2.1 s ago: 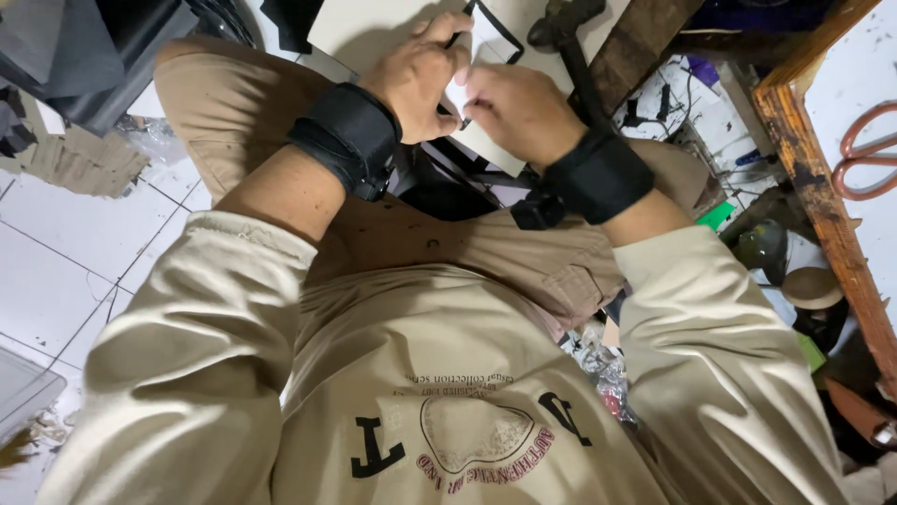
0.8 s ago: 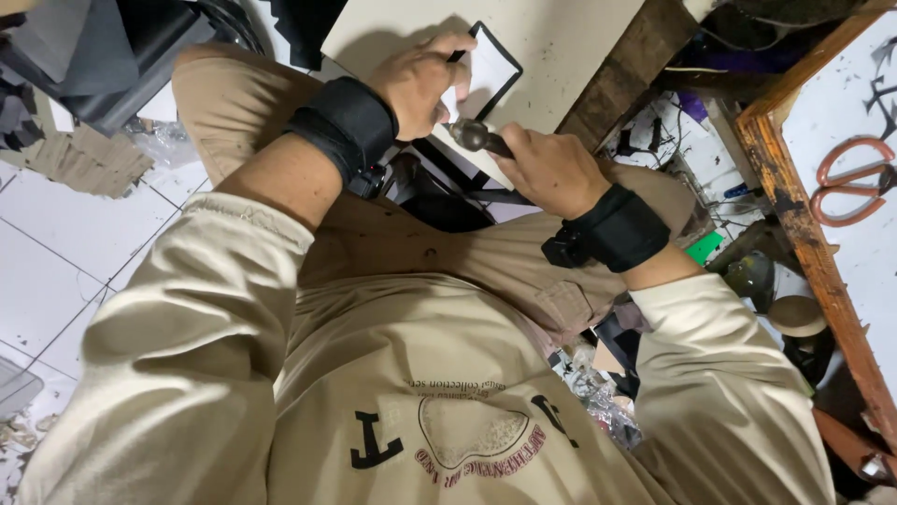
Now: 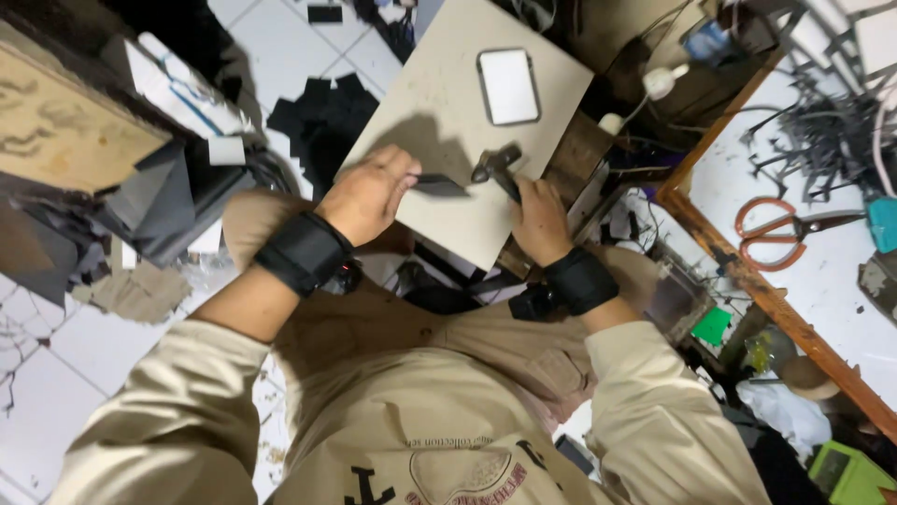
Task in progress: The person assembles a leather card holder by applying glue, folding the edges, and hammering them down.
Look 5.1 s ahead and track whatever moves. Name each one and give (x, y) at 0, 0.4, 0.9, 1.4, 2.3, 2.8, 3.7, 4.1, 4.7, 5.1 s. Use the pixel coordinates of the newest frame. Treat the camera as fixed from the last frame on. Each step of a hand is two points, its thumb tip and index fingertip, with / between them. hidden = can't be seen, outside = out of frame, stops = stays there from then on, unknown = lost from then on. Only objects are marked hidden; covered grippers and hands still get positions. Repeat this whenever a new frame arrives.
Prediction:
black leather card holder with white backing: (432, 184) (449, 180) (459, 166) (463, 167) (432, 181) (434, 178) (437, 175) (439, 167) (421, 176) (431, 172)
dark metal hammer: (506, 181) hidden hidden hidden (490, 164) (481, 159) (469, 193) (460, 210) (497, 217) (496, 167)
left hand: (408, 179)/(412, 172) (436, 141)/(439, 115) (431, 165)/(417, 122) (436, 162)/(426, 127) (420, 204)/(436, 168) (423, 200)/(440, 166) (418, 201)/(431, 170) (421, 192)/(442, 155) (428, 189)/(411, 130) (425, 190)/(428, 148)
right hand: (514, 204)/(517, 178) (479, 181)/(487, 143) (490, 170)/(504, 130) (496, 172)/(506, 133) (484, 173)/(502, 169) (475, 168)/(489, 159) (464, 203)/(481, 189) (457, 221)/(469, 201) (492, 231)/(498, 208) (496, 184)/(497, 159)

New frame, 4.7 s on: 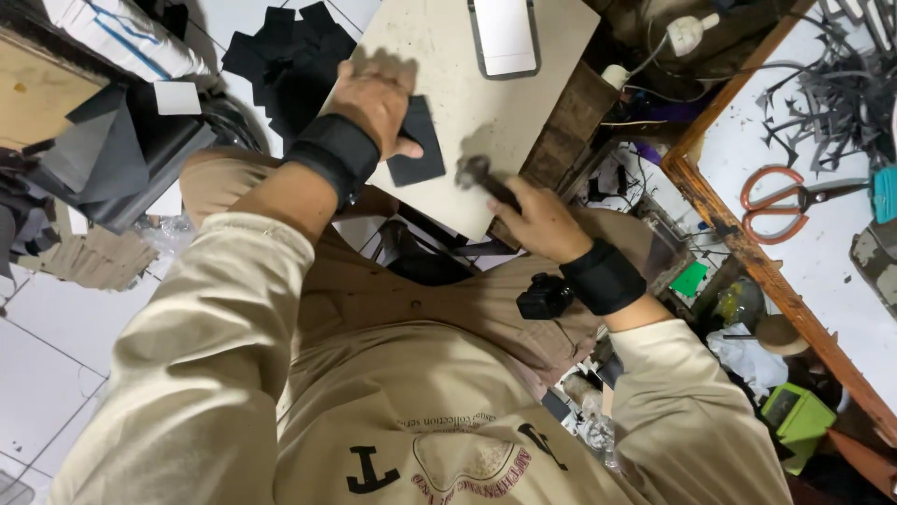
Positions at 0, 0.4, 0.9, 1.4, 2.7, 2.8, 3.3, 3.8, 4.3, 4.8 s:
black leather card holder with white backing: (409, 142) (420, 137) (415, 144) (417, 141) (428, 136) (427, 135) (431, 129) (430, 131) (423, 143) (420, 142)
dark metal hammer: (495, 188) (494, 132) (484, 132) (469, 168) (490, 110) (485, 125) (478, 157) (474, 171) (501, 147) (480, 173)
left hand: (417, 156)/(396, 88) (414, 157)/(416, 109) (409, 164)/(413, 105) (408, 165)/(411, 101) (412, 157)/(424, 114) (412, 154)/(423, 116) (412, 147)/(421, 109) (410, 151)/(438, 79) (428, 165)/(390, 112) (426, 163)/(383, 116)
right hand: (489, 203)/(495, 178) (494, 151)/(494, 123) (485, 144)/(487, 124) (475, 179)/(469, 153) (493, 120)/(485, 103) (490, 135)/(484, 112) (486, 168)/(479, 142) (480, 183)/(478, 155) (505, 160)/(504, 146) (484, 182)/(480, 155)

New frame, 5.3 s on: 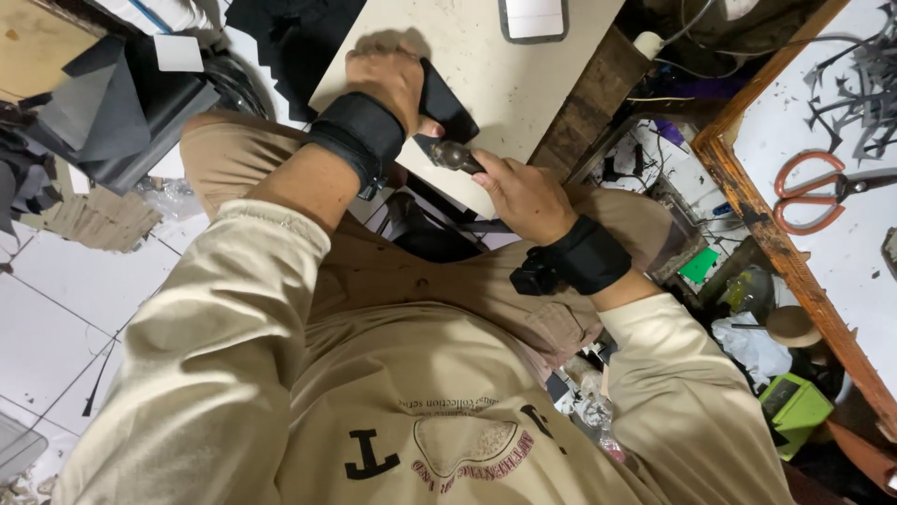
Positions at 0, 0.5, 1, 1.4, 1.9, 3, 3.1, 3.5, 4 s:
black leather card holder with white backing: (433, 111) (436, 115) (387, 41) outside hidden hidden hidden hidden hidden
black leather card holder with white backing: (534, 8) (534, 8) (534, 8) (534, 8) (534, 8) outside outside (502, 108) (473, 148)
dark metal hammer: (472, 166) (469, 159) (534, 120) (529, 126) (523, 133) (523, 131) (522, 128) (540, 100) (540, 100)
left hand: (438, 133)/(399, 76) (437, 138)/(390, 67) (368, 39)/(342, 41) outside outside outside outside (443, 103)/(435, 96) (456, 116)/(444, 111)
right hand: (477, 178)/(477, 151) (478, 172)/(479, 150) (535, 136)/(544, 111) (528, 142)/(539, 116) (523, 150)/(530, 123) (527, 173)/(532, 122) (520, 167)/(530, 127) (498, 115)/(504, 84) (471, 118)/(469, 113)

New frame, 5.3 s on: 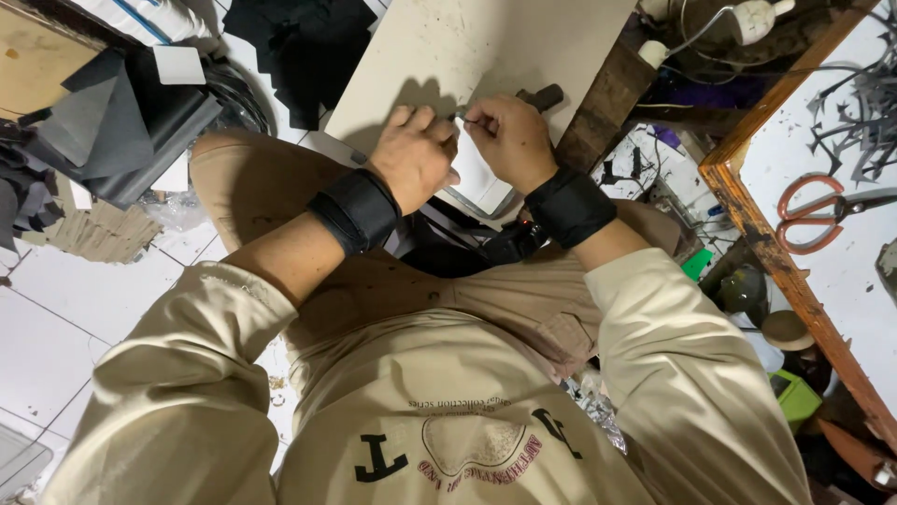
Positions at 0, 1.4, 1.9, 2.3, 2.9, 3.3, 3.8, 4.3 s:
dark metal hammer: (540, 115) (540, 115) (540, 115) (540, 115) (540, 115) (540, 115) (536, 132) (538, 154)
left hand: (455, 179)/(445, 150) (458, 182)/(450, 145) (460, 178)/(455, 129) (457, 180)/(463, 130) (455, 181)/(458, 134) (452, 183)/(453, 136) (450, 175)/(454, 129) (445, 168)/(444, 140)
right hand: (468, 126)/(473, 120) (485, 147)/(475, 130) (488, 154)/(470, 133) (487, 157)/(475, 138) (506, 172)/(487, 157) (505, 176)/(496, 164) (527, 145)/(538, 109) (533, 168)/(541, 144)

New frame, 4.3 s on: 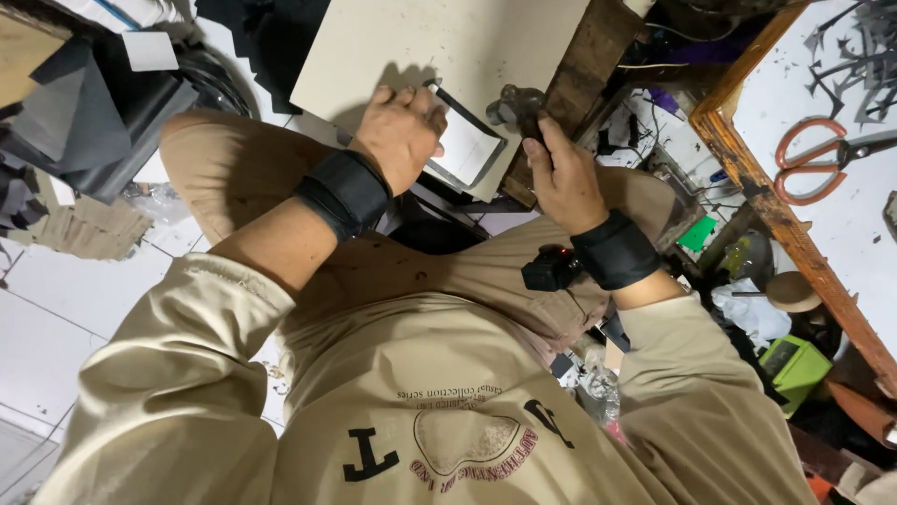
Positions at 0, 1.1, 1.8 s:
dark metal hammer: (530, 128) (479, 92) (471, 86)
right hand: (526, 144)/(533, 118) (479, 109)/(480, 84) (475, 90)/(472, 56)

